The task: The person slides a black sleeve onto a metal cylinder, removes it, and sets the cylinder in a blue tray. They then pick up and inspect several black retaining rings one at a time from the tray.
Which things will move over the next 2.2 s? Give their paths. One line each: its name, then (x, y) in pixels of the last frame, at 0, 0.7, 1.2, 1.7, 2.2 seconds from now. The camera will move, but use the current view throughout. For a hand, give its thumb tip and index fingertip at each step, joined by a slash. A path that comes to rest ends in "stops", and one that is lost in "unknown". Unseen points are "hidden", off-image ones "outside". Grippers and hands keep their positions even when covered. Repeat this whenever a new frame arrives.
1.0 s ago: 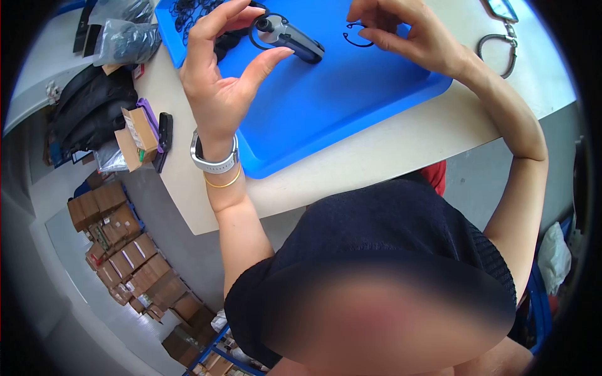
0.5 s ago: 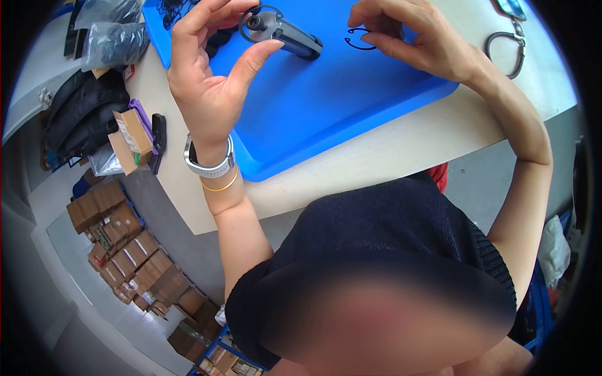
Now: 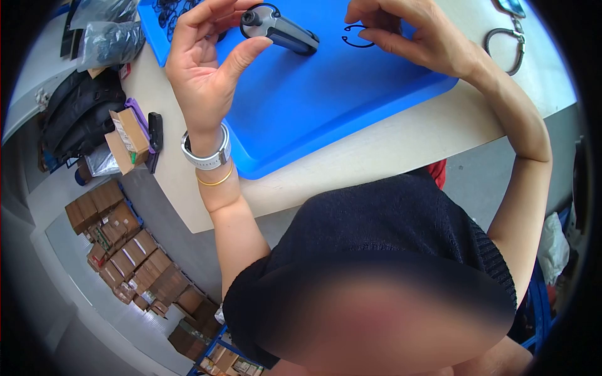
black retaining ring: (357, 36) (361, 35) (360, 62) (351, 74) hidden
left hand: (262, 44)/outside (263, 39)/outside (342, 78)/(340, 69) (329, 77)/(332, 83) unknown
right hand: (368, 39)/(355, 23) (366, 35)/(354, 19) (367, 52)/(351, 35) (365, 67)/(359, 60) unknown

